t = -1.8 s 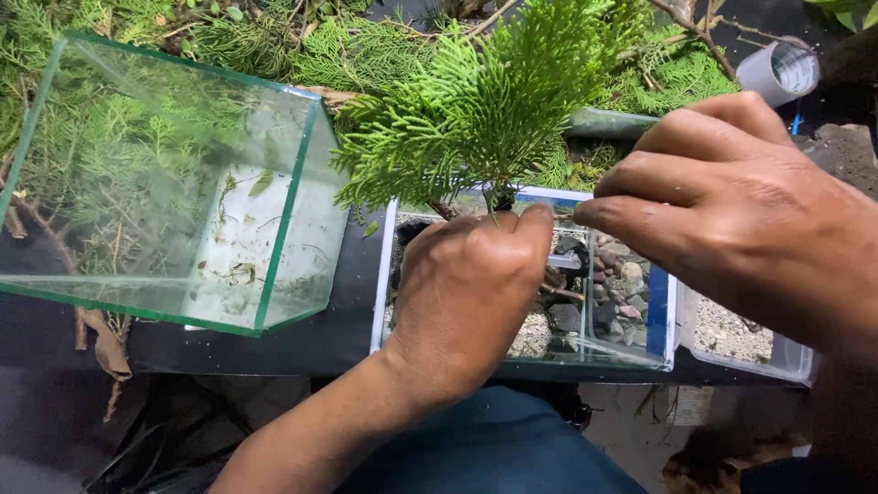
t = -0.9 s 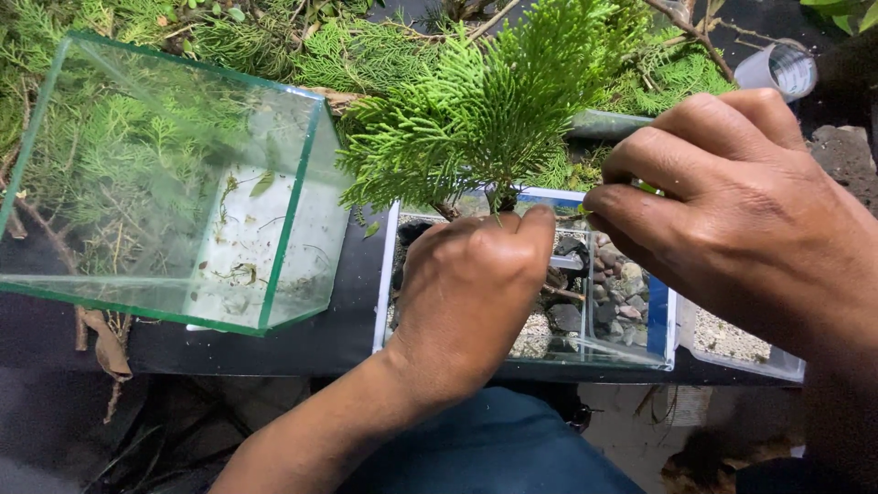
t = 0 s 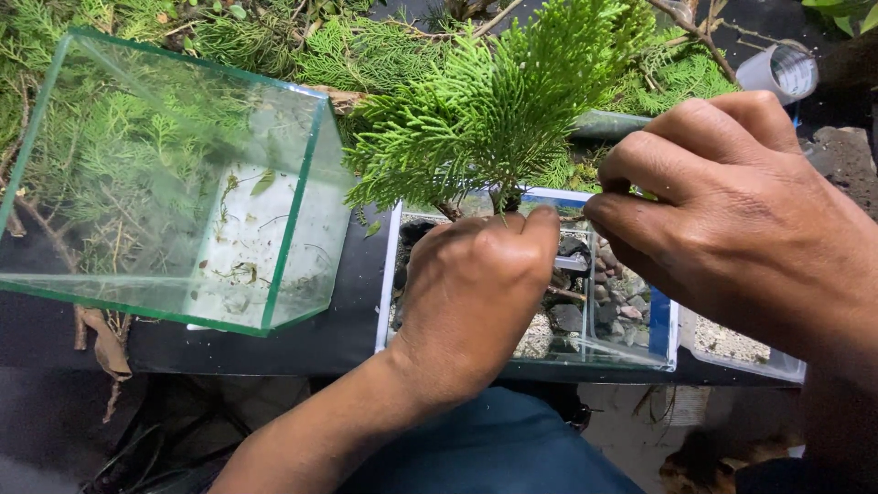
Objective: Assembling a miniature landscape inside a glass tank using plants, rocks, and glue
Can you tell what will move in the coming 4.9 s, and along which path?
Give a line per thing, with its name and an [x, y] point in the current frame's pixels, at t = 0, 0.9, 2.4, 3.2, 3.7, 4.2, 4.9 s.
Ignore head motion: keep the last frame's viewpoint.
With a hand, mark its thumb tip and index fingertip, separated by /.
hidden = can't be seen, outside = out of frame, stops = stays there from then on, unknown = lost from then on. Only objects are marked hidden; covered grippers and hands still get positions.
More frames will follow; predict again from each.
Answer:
translucent glue stick: [569, 263] [569, 264] [566, 263] [532, 323] [497, 362] [467, 346] [476, 347]
left hand: [524, 242]/[532, 248] [521, 244]/[531, 249] [509, 245]/[530, 248] [564, 286]/[561, 251] [545, 319]/[549, 289] [513, 310]/[521, 286] [514, 307]/[526, 292]
right hand: [587, 198]/[625, 225] [594, 196]/[631, 226] [665, 193]/[674, 179] [800, 262]/[798, 247] [733, 272]/[735, 256] [715, 241]/[733, 243] [711, 247]/[716, 253]

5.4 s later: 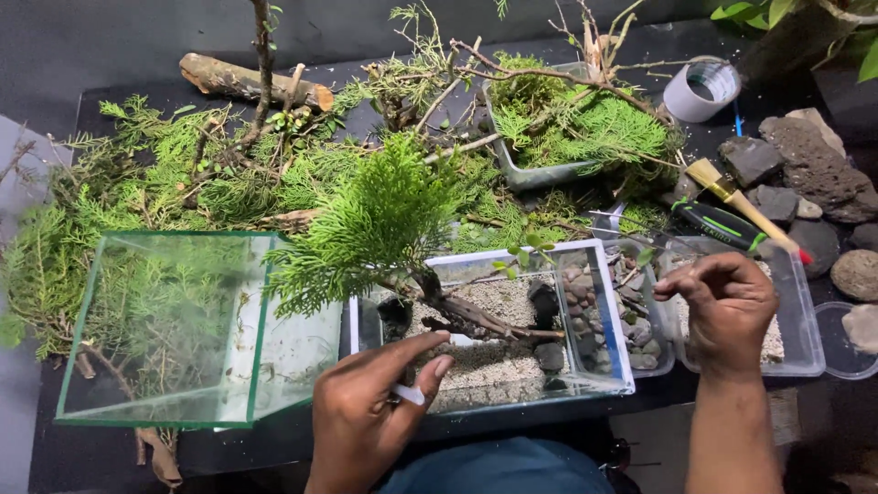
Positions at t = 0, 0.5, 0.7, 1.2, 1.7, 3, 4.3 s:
translucent glue stick: [409, 394] [405, 356] [429, 347] [442, 362] [453, 354] [591, 310] [624, 319]
small dark lighter: hidden hidden hidden [735, 302] [743, 270] [630, 302] [627, 312]
left hand: [447, 365]/[446, 340] [444, 376]/[436, 336] [428, 367]/[439, 337] [434, 370]/[456, 336] [446, 367]/[458, 330] [559, 339]/[565, 309] [591, 346]/[598, 329]
right hand: [674, 280]/[690, 277] [738, 272]/[747, 282] [707, 262]/[723, 230] [721, 308]/[735, 281] [745, 268]/[757, 248] [652, 285]/[608, 325] [636, 284]/[606, 331]

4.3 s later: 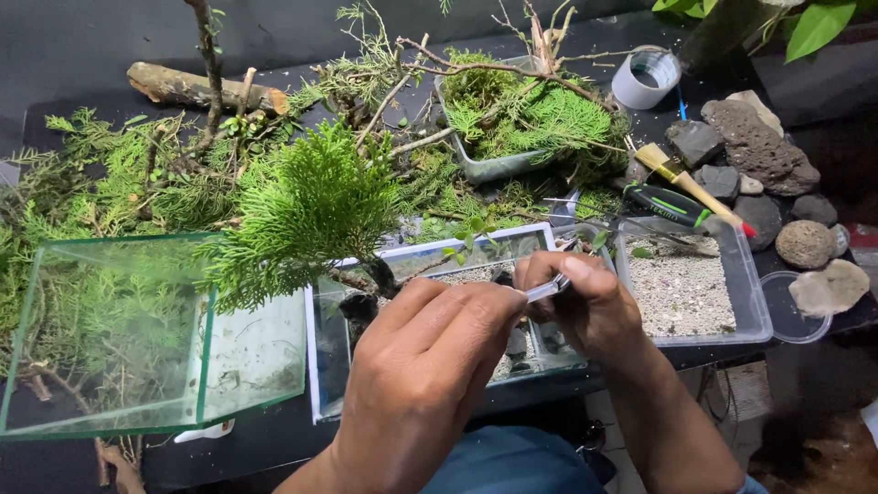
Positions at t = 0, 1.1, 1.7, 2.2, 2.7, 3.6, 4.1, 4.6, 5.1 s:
left hand: [509, 319]/[520, 303] [506, 318]/[515, 305] [508, 316]/[518, 304] [517, 315]/[523, 299] [517, 316]/[522, 294] [523, 317]/[522, 294] [516, 320]/[528, 292] [527, 321]/[528, 301] [530, 321]/[527, 294]
right hand: [568, 262]/[548, 311] [564, 261]/[540, 306] [562, 266]/[542, 308] [556, 268]/[540, 303] [554, 265]/[539, 308] [552, 264]/[536, 303] stops

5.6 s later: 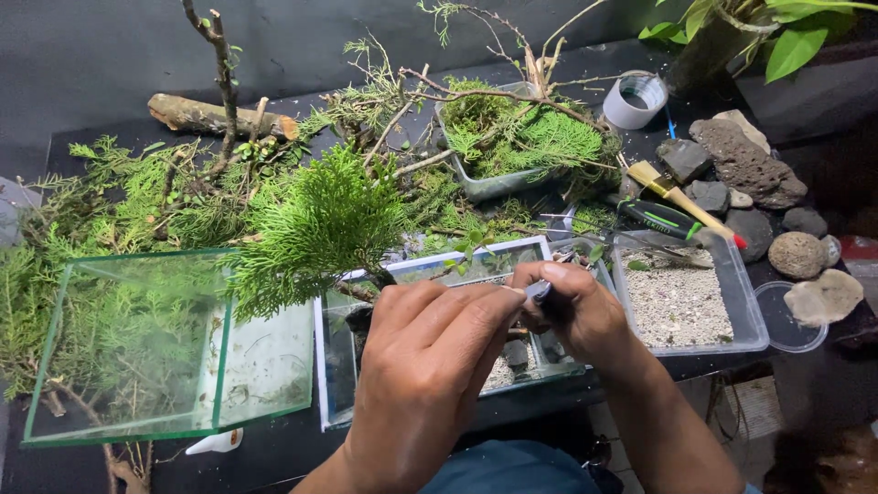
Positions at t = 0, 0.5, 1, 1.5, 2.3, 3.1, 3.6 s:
small dark lighter: [551, 303] [552, 305] [550, 304] [550, 304] [550, 306] [549, 304] [547, 284]
left hand: [514, 323]/[521, 298] [525, 319]/[518, 300] [523, 320]/[518, 301] [516, 324]/[519, 299] [524, 322]/[520, 303] [521, 327]/[522, 309] [507, 324]/[506, 311]

